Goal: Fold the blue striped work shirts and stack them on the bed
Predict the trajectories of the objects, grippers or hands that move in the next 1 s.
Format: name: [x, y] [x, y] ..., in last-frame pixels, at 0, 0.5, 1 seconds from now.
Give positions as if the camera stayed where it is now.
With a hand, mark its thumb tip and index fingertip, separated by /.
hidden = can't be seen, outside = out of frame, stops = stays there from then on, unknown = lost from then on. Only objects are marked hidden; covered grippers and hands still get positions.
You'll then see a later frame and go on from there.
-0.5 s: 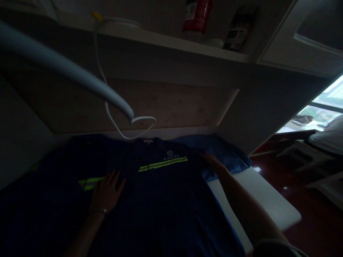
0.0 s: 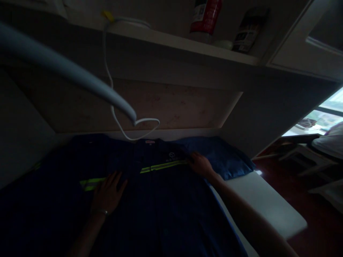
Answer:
navy work shirt with thin reflective stripes and white logos: [158, 200] [156, 205] [155, 191]
left hand: [123, 183]/[121, 174] [124, 184]/[120, 174] [131, 158]/[129, 152]
right hand: [187, 159]/[189, 159] [177, 163]/[178, 156] [167, 148]/[167, 144]

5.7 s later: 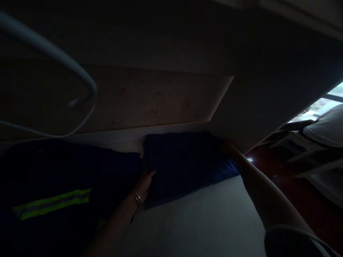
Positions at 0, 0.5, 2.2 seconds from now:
navy work shirt with thin reflective stripes and white logos: [185, 164] [180, 165] [197, 162]
blue work shirt with wide reflective stripe: [54, 221] [54, 221] outside
left hand: [158, 169]/[157, 165] [158, 190]/[151, 179] outside
right hand: [218, 142]/[222, 138] [201, 158]/[201, 154] [130, 150]/[138, 145]

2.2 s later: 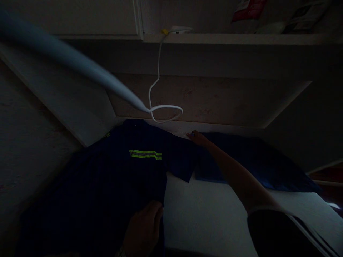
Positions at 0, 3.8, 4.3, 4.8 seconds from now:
blue work shirt with wide reflective stripe: [118, 189] [183, 187] stops

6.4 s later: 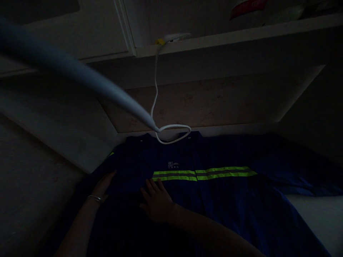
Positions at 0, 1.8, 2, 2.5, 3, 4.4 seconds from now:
left hand: [117, 171]/[120, 173] [165, 168]/[160, 161] [163, 169]/[159, 162] [163, 169]/[157, 161] [163, 168]/[157, 161] [191, 179]/[186, 168]
right hand: [140, 206]/[140, 188] [185, 159]/[175, 158] [199, 162]/[191, 157] unknown

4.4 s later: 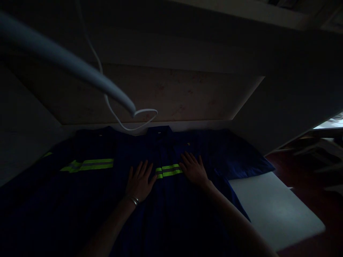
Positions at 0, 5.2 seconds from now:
blue work shirt with wide reflective stripe: [166, 200] [226, 159]
left hand: [156, 176]/[153, 165] [180, 164]/[178, 161]
right hand: [180, 165]/[181, 156] [248, 138]/[248, 130]

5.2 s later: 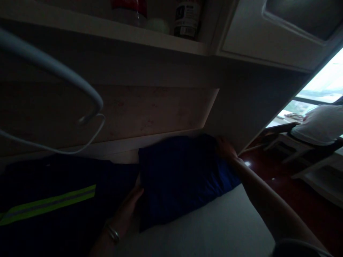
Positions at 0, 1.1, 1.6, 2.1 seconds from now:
blue work shirt with wide reflective stripe: [185, 178] [177, 199] stops
navy short-sleeved work shirt with reflective stripe: [48, 225] outside outside outside
right hand: [216, 146]/[216, 138] [134, 171]/[138, 164] [132, 165]/[134, 165] [152, 129]/[152, 129]

